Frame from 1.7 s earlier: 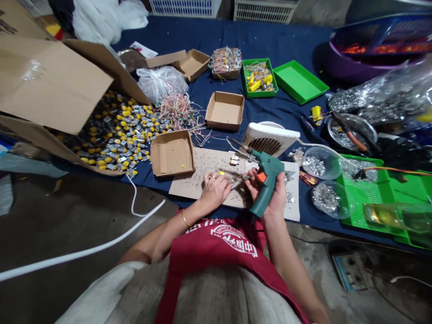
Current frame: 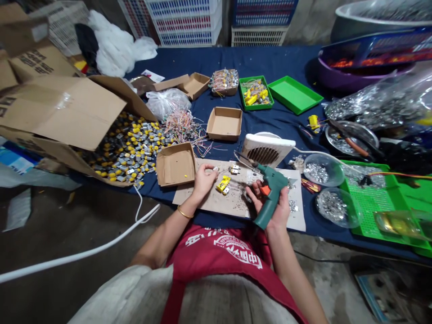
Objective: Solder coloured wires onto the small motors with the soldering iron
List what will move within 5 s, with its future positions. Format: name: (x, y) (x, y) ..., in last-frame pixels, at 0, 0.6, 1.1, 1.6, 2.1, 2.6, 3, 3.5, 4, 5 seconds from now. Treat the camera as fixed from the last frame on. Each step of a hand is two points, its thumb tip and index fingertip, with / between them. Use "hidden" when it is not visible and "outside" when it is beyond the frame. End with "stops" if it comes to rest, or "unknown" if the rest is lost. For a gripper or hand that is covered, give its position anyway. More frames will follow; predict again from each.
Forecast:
green soldering gun: (273, 184) (289, 199) (288, 206) (287, 214) (286, 222) (289, 223) (296, 226) (291, 225) (289, 226) (277, 224)
yellow battery pack with wires: (223, 183) (209, 187) (209, 183) (211, 186) (213, 190) (210, 195) (217, 198) (211, 188) stops
left hand: (217, 170)/(213, 167) (207, 195)/(210, 187) (212, 185)/(210, 187) (215, 189)/(216, 191) (220, 202)/(223, 206) (201, 199)/(201, 197) (217, 207)/(215, 193) (220, 199)/(220, 199) (218, 198)/(222, 196) (220, 204)/(221, 206)
right hand: (287, 184)/(266, 181) (307, 199)/(283, 194) unknown

